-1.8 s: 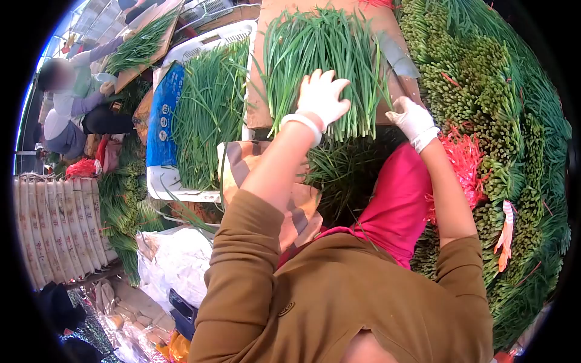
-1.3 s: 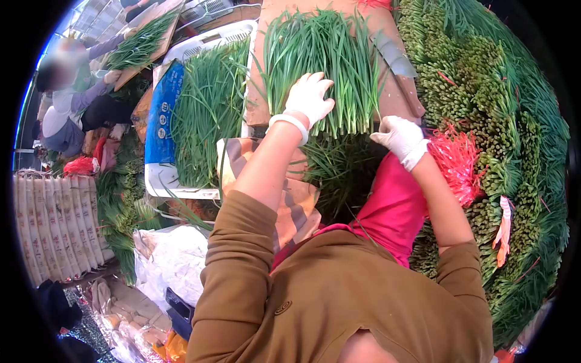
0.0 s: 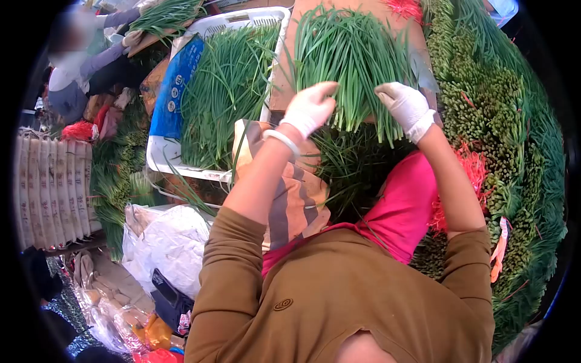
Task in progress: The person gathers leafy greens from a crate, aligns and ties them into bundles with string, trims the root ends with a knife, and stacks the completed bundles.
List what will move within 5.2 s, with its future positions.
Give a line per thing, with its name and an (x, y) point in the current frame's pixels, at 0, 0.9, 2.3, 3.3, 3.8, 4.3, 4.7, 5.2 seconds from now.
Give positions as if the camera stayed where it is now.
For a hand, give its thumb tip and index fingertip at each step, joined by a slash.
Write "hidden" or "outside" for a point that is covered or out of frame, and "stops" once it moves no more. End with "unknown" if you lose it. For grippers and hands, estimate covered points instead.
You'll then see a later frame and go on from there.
bunch of green chives: (352, 64) (344, 64) stops
left hand: (329, 97)/(333, 83) (318, 101)/(313, 81) (328, 100)/(333, 81) (327, 106)/(338, 100) (336, 112)/(326, 99) (328, 109)/(338, 91) unknown
right hand: (378, 96)/(376, 93) (380, 90)/(385, 93) (351, 131)/(355, 126) (370, 89)/(375, 94) (395, 99)/(401, 103) (374, 91)/(377, 92) (380, 126)/(374, 108) (352, 170)/(352, 167)

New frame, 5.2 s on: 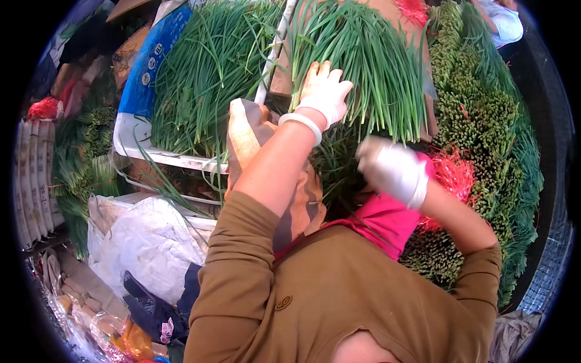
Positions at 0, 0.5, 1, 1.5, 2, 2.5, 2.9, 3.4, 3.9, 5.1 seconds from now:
left hand: (338, 98)/(348, 84) (334, 97)/(346, 83) (329, 92)/(343, 78) (329, 91)/(345, 78) (349, 109)/(351, 75) (367, 102)/(376, 82) (340, 119)/(327, 108) (339, 99)/(329, 98) (352, 106)/(342, 110) (321, 88)/(313, 81)
right hand: (368, 169)/(368, 166) (348, 179)/(345, 179) (346, 107)/(348, 101) (390, 101)/(393, 97) (387, 90)/(389, 92) (436, 76)/(435, 82) (359, 102)/(358, 101) (351, 100)/(355, 98) (356, 103)/(358, 110) (343, 98)/(344, 96)

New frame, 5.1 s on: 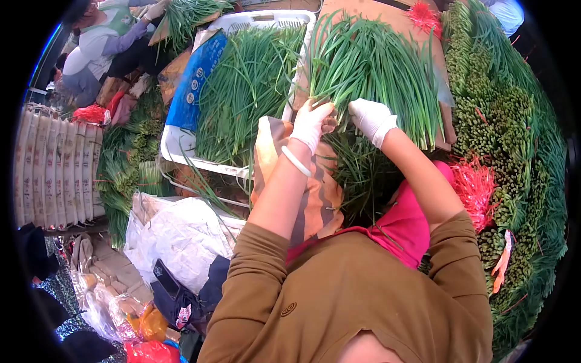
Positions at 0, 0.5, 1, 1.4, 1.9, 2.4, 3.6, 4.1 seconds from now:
bunch of green chives: (375, 73) (372, 71) (374, 77) (375, 75) (389, 82) (389, 82) (382, 87) (436, 16)
left hand: (330, 104)/(326, 98) (320, 99)/(317, 96) (340, 118)/(334, 106) (328, 96)/(313, 78) (339, 106)/(332, 94) (287, 133)/(278, 111) (375, 66)/(361, 68) (438, 54)/(428, 30)
right hand: (354, 111)/(355, 110) (343, 104)/(346, 97) (383, 187)/(382, 177) (431, 124)/(435, 116) (413, 150)/(413, 148) (302, 185)/(304, 159) (397, 72)/(401, 78) (447, 48)/(435, 30)

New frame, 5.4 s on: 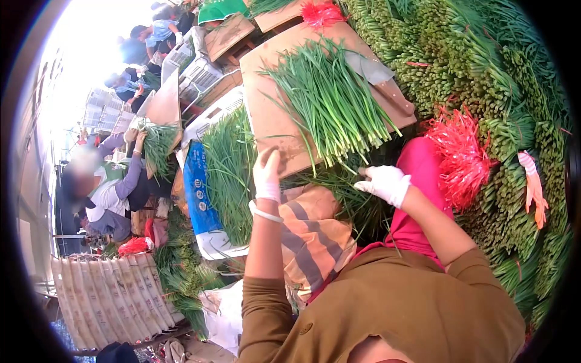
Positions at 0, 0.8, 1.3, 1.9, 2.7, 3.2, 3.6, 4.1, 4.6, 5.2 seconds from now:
handful of loose green chives: hidden hidden hidden hidden hidden hidden (231, 201) (250, 189) (241, 197) (241, 217)
single chive stalk: (345, 166) (247, 39) hidden hidden hidden hidden hidden hidden hidden hidden
left hand: (276, 152)/(275, 146) (276, 162)/(272, 155) (323, 140)/(319, 134) (295, 112)/(296, 112) (293, 162)/(285, 162) (348, 245)/(348, 234) (234, 211)/(218, 209) (242, 203)/(235, 207) (227, 217)/(225, 216) (241, 251)/(232, 245)
right hand: (356, 184)/(363, 171) (277, 96)/(258, 82) (315, 17)/outside (327, 107)/(324, 105) (300, 156)/(299, 153) (301, 136)/(304, 133) (283, 178)/(265, 162) (288, 178)/(263, 163) (287, 176)/(263, 164) (295, 171)/(273, 162)

